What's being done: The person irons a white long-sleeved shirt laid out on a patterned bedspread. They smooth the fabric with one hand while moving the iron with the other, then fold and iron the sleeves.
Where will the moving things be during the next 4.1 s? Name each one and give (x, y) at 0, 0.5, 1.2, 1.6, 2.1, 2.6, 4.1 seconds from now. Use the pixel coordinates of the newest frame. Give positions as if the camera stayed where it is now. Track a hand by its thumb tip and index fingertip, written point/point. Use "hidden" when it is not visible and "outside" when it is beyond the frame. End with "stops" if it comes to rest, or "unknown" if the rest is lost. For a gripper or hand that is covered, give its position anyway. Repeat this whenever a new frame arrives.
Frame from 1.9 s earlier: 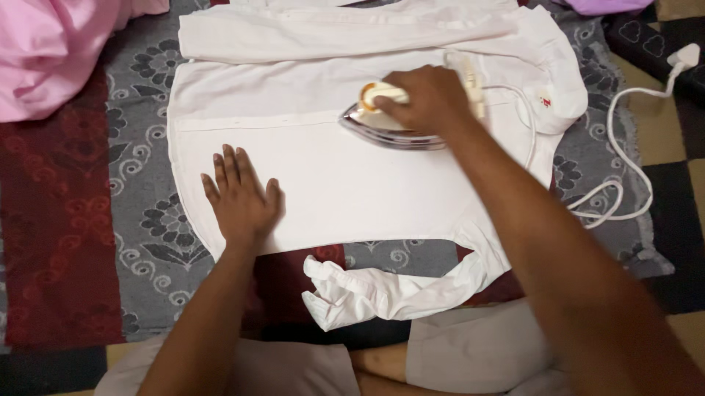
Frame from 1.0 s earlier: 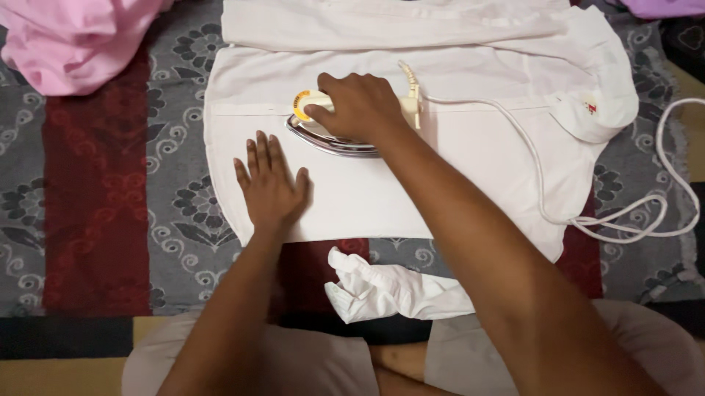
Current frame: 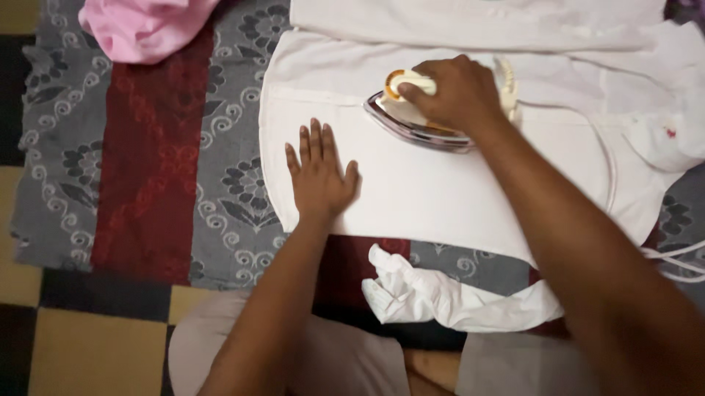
cream electric clothes iron: (441, 110) (427, 110) (420, 104) (425, 103) (418, 105) (366, 102) (526, 135)
left hand: (355, 162)/(323, 124) (353, 163)/(321, 124) (351, 163)/(319, 124) (350, 162)/(318, 124) (349, 160)/(318, 123) (347, 161)/(310, 125) (338, 157)/(329, 152)
right hand: (402, 89)/(419, 71) (396, 103)/(406, 83) (386, 86)/(402, 66) (391, 88)/(406, 67) (384, 83)/(398, 66) (319, 82)/(336, 65) (492, 132)/(507, 112)

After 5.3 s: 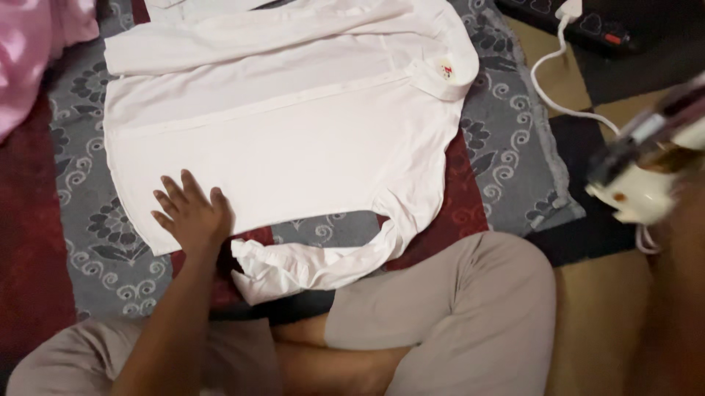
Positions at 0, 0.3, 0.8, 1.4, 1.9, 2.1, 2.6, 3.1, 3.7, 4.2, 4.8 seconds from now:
cream electric clothes iron: (652, 160) (632, 127) (646, 166) (571, 210) stops
white long-sleeved shirt: (295, 126) (295, 126) (295, 126) (295, 126) (295, 126) (292, 128) (295, 125) (284, 72) (288, 61) (290, 78) (287, 86)
left hand: (216, 190)/(180, 172) (218, 186)/(182, 166) (218, 189)/(181, 170) (203, 209)/(172, 198) (168, 206)/(134, 202) (167, 212)/(118, 209) (145, 193)/(136, 185) (57, 91)/(56, 81) (196, 149)/(194, 166) (286, 271)/(273, 237) (196, 263)/(199, 245)
right hand: (669, 161)/outside (661, 145)/(703, 151) (645, 180)/(701, 186) (452, 145)/(487, 128) (475, 164)/(479, 169) (475, 167)/(480, 172) (463, 136)/(464, 138) (467, 24)/(469, 21) (449, 53)/(473, 26) (369, 191)/(393, 165) (384, 162)/(404, 145)

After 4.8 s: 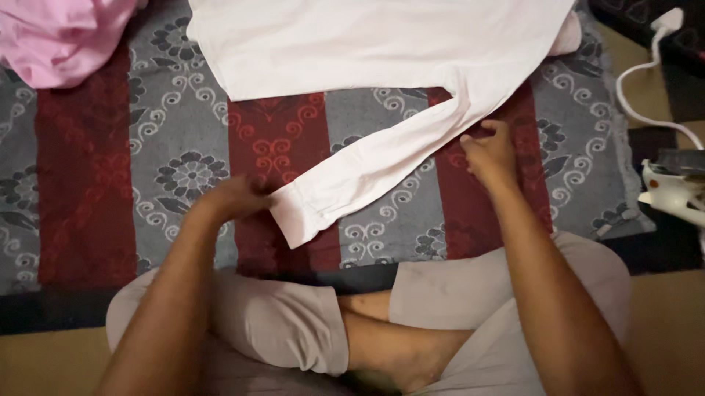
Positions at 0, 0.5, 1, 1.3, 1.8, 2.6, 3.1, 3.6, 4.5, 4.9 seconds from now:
white long-sleeved shirt: (386, 53) (386, 61) (393, 60) (384, 59) (384, 62) (401, 65) (402, 67) (398, 70) (398, 78) (396, 80)
left hand: (272, 207)/(273, 193) (312, 200)/(305, 194) (295, 215)/(294, 206) (293, 205)/(292, 202) (278, 190)/(276, 187) (271, 197)/(257, 186) (261, 192)/(257, 188) (272, 198)/(262, 188) (278, 225)/(277, 213) (279, 227)/(282, 210)
right hand: (462, 140)/(482, 127) (488, 108)/(484, 116) (501, 108)/(511, 110) (427, 102)/(429, 83) (443, 78)/(460, 86) (471, 136)/(470, 141) (481, 143)/(478, 145) (485, 127)/(487, 138) (510, 135)/(524, 125) (431, 94)/(439, 77)

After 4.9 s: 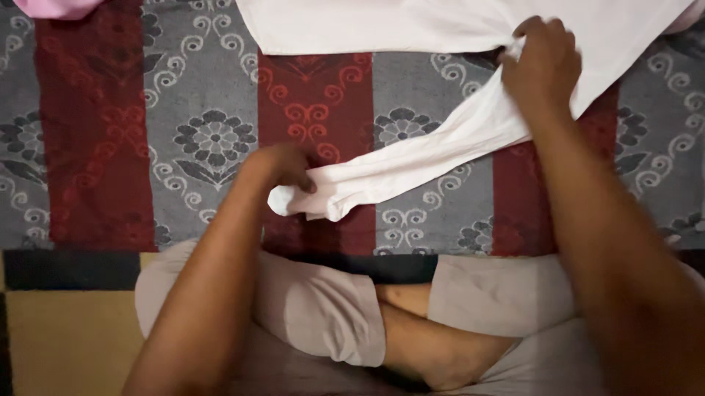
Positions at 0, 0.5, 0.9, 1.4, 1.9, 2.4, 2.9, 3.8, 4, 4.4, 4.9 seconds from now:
white long-sleeved shirt: (468, 29) (472, 22) (486, 17) (476, 23) (488, 14) (485, 19) (476, 21) (484, 15) (475, 16) (482, 13) (487, 15)
left hand: (308, 195)/(310, 175) (303, 176)/(303, 155) (289, 174)/(273, 163) (301, 154)/(293, 151) (299, 170)/(279, 161) (322, 164)/(317, 146) (304, 142)/(306, 140) (434, 95)/(425, 85) (444, 88)/(441, 83) (428, 105)/(417, 65) (364, 126)/(362, 114)
right hand: (508, 51)/(524, 30) (503, 53)/(521, 57) (351, 213)/(354, 207) (355, 199)/(356, 201) (336, 214)/(334, 224) (529, 135)/(530, 142) (527, 131)/(526, 140) (487, 159)/(487, 168) (469, 155)/(467, 165) (460, 164)/(462, 176) (427, 173)/(426, 179)

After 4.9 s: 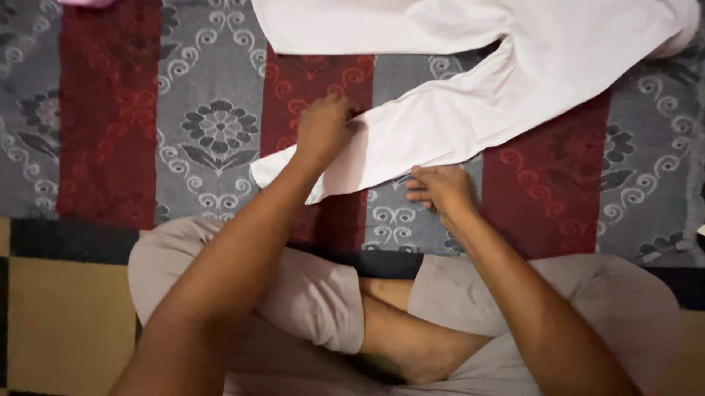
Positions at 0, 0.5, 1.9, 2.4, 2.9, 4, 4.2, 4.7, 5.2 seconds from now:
white long-sleeved shirt: (474, 26) (458, 39) (456, 51) (454, 57) (455, 60) (456, 58) (457, 57) (458, 55) (465, 53)
left hand: (357, 125)/(356, 114) (350, 118)/(346, 115) (350, 125)/(345, 124) (350, 135)/(351, 132) (357, 135)/(355, 133) (337, 157)/(332, 148) (334, 156)/(330, 148) (324, 165)/(324, 149) (325, 164)/(330, 149)
right hand: (415, 172)/(415, 178) (402, 178)/(402, 190) (425, 168)/(424, 174) (422, 194)/(415, 201) (396, 206)/(395, 217) (378, 208)/(378, 220) (378, 210)/(376, 222) (357, 214)/(358, 230) (347, 210)/(345, 224)

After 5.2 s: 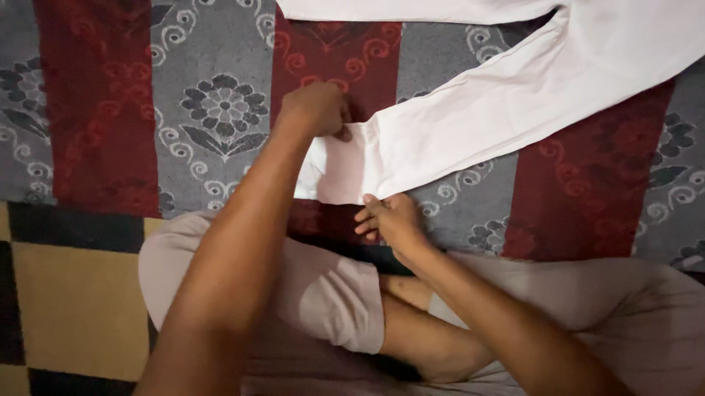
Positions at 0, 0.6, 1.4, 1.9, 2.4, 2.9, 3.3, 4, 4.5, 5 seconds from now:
white long-sleeved shirt: (518, 13) (539, 1) (544, 3) outside outside outside outside outside stops
left hand: (342, 141)/(347, 124) (345, 134)/(339, 107) (371, 123)/(374, 100) (538, 93)/(544, 42) (553, 81)/(578, 41) (552, 29)/outside (462, 120)/(480, 67) (298, 144)/(298, 128) (302, 135)/(303, 119) (299, 143)/(290, 117)
right hand: (365, 193)/(362, 208) (350, 191)/(347, 199) (475, 173)/(467, 176) (594, 99)/(589, 108) (574, 76)/(591, 49) (549, 83)/(583, 42) (567, 79)/(624, 39) (349, 206)/(338, 196) (333, 197)/(325, 191) (391, 221)/(369, 208)

